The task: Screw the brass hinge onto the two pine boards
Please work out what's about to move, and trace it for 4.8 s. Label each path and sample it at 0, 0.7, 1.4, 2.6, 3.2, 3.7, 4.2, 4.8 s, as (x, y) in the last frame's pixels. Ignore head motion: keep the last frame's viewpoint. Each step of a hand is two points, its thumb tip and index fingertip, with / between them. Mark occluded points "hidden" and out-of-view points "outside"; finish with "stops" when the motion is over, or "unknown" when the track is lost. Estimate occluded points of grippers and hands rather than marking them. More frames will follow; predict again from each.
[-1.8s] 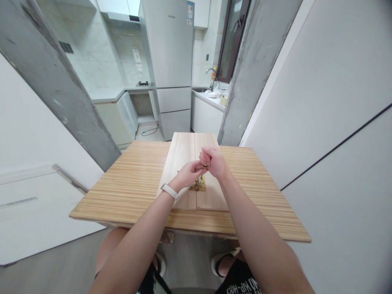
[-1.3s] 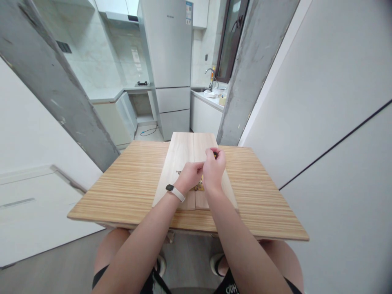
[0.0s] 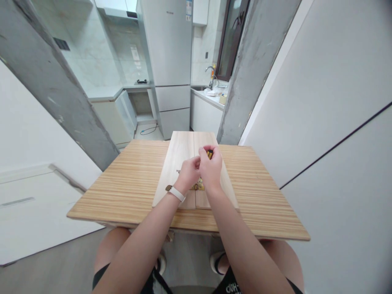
yellow and black screwdriver: (208, 157) (204, 164) (206, 154) (203, 159) (203, 162) (203, 164) (209, 155) (205, 165)
right hand: (203, 148)/(205, 150) (197, 143)/(209, 155) (200, 145)/(202, 146) (202, 142)/(204, 148) (207, 141)/(208, 155) (198, 140)/(210, 153) (205, 145)/(206, 153) (201, 143)/(210, 156)

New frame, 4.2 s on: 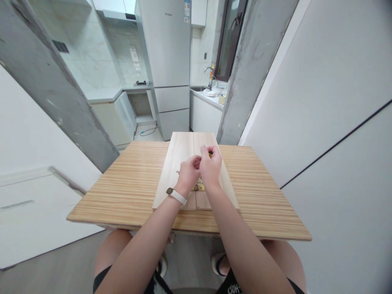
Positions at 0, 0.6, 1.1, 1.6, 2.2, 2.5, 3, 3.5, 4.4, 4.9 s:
yellow and black screwdriver: (209, 156) (205, 166) (209, 157) (207, 161) (209, 159) (206, 163) (208, 160) (206, 160) (209, 162) (209, 159)
left hand: (202, 168)/(207, 161) (209, 166)/(212, 166) (206, 168)/(206, 168) (209, 166)/(213, 160) (211, 167)/(209, 163) (207, 167)/(210, 161) stops
right hand: (205, 146)/(206, 154) (201, 144)/(210, 157) (202, 153)/(207, 156) (210, 158)/(206, 160) (205, 154)/(210, 159) (205, 157)/(205, 159) (205, 157)/(210, 153) (209, 159)/(204, 155) (211, 157)/(207, 153) (205, 160)/(207, 152)

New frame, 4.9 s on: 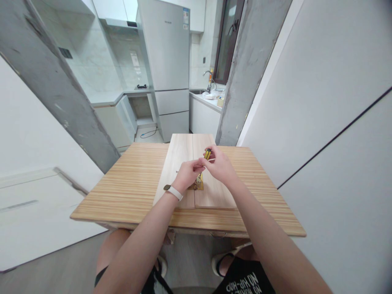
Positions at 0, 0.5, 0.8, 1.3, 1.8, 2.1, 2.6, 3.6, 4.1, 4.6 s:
yellow and black screwdriver: (206, 158) (206, 159) (205, 159) (214, 158) (227, 166) (229, 167) (229, 168) (215, 167) (202, 167) hidden
small metal screw: (200, 180) hidden hidden hidden (201, 178) (200, 176) (192, 175) (175, 172) hidden hidden
left hand: (205, 169)/(207, 167) (200, 176)/(204, 173) (199, 175)/(202, 176) (200, 174)/(204, 175) (203, 176)/(200, 176) (201, 176)/(202, 176) (201, 171)/(200, 173) (174, 172)/(173, 172) (171, 185)/(172, 182) (171, 186)/(172, 182)
right hand: (202, 159)/(204, 152) (203, 159)/(203, 147) (202, 162)/(201, 156) (212, 159)/(212, 147) (226, 164)/(229, 156) (228, 166)/(232, 157) (228, 167)/(232, 159) (216, 165)/(218, 160) (203, 155)/(202, 166) unknown

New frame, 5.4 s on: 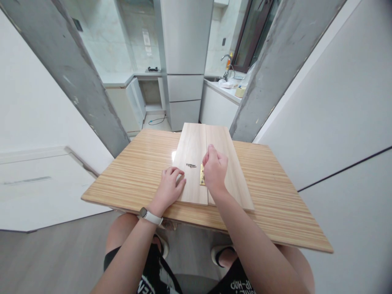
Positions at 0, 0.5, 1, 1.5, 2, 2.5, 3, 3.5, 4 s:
yellow and black screwdriver: hidden (208, 170) (205, 163) (206, 167) (206, 171) (206, 171) (205, 170) (205, 170) (208, 160)
left hand: (184, 179)/(185, 176) (186, 178)/(188, 174) (208, 170)/(211, 167) (202, 170)/(205, 172) (208, 172)/(210, 173) (205, 171)/(208, 174) (198, 175)/(201, 178) (209, 170)/(211, 171) (200, 174)/(202, 178)
right hand: (210, 144)/(208, 164) (201, 152)/(216, 166) (204, 142)/(206, 161) (212, 146)/(207, 161) (193, 146)/(206, 162) (204, 145)/(206, 154) (195, 146)/(202, 166) (194, 150)/(207, 164) (203, 150)/(204, 166)

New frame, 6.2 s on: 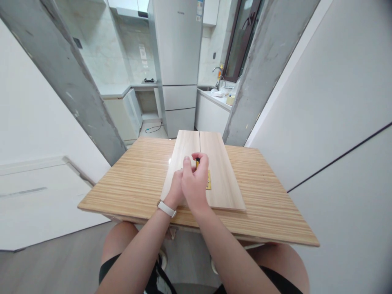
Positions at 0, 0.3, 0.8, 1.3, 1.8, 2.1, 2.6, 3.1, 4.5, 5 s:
right hand: (190, 157)/(193, 157) (190, 153)/(191, 169) (187, 148)/(201, 160) (196, 156)/(198, 160) (189, 151)/(202, 164) (190, 152)/(195, 157) (196, 154)/(202, 159) (202, 159)/(200, 162) (196, 158)/(203, 155) (201, 160)/(199, 163)

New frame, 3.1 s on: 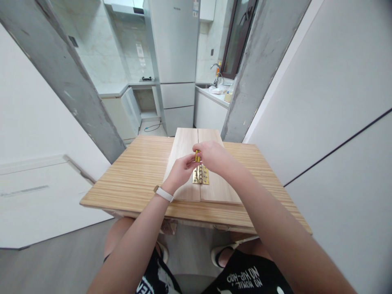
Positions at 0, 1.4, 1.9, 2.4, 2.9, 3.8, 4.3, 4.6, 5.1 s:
right hand: (199, 155)/(196, 158) (192, 153)/(199, 151) (198, 155)/(196, 159) (196, 151)/(201, 150) (197, 155)/(197, 159) (195, 152)/(198, 156) (198, 157)/(192, 159) (192, 154)/(196, 147) (198, 156)/(195, 157)

